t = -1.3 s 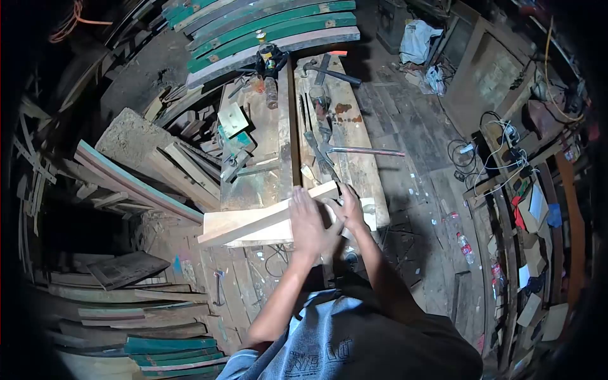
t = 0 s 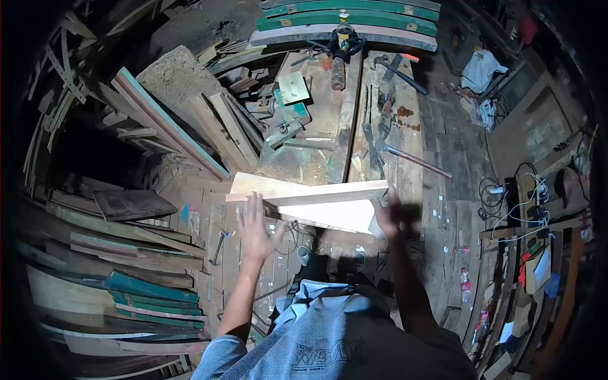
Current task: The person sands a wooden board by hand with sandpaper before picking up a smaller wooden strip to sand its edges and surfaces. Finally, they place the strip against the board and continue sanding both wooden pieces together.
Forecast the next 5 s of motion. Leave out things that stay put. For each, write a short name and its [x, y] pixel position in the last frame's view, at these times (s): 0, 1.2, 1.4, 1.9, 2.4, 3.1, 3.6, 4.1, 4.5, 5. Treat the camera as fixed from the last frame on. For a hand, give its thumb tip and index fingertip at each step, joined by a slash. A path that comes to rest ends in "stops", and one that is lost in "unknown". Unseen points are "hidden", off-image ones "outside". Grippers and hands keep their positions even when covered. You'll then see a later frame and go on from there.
narrow wooden strip: [307, 195] [289, 196] [283, 194] [277, 147] [294, 142] [275, 154] [270, 155] [272, 158] stops
gray sandpaper piece: [377, 226] [377, 226] [377, 226] [377, 226] [377, 226] [377, 226] [394, 219] [396, 218] [350, 164] [274, 138]
left hand: [284, 224]/[255, 195] [282, 188]/[278, 188] [264, 182]/[245, 181] [276, 136]/[252, 111] [295, 170]/[296, 140] [265, 168]/[271, 152] [257, 173]/[254, 160] [260, 179]/[259, 170] [263, 179]/[260, 171] [260, 175]/[255, 175]
right hand: [368, 198]/[381, 187] [344, 203]/[345, 193] [337, 213]/[342, 200] [304, 211]/[314, 194] [270, 198]/[288, 177] [280, 211]/[284, 196] [380, 225]/[407, 227] [387, 218]/[407, 217] [348, 171]/[362, 160] [290, 150]/[271, 138]

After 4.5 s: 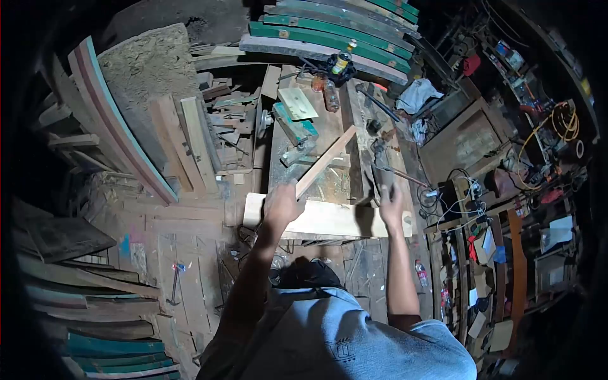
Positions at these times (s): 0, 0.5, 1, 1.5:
gray sandpaper piece: [384, 180] [320, 155] [340, 134] [359, 137]
left hand: [302, 198]/[293, 190] [296, 194]/[290, 194] [307, 198]/[306, 187] [302, 197]/[293, 195]
right hand: [383, 186]/[390, 177] [338, 168]/[320, 155] [355, 142]/[346, 131] [365, 138]/[356, 128]

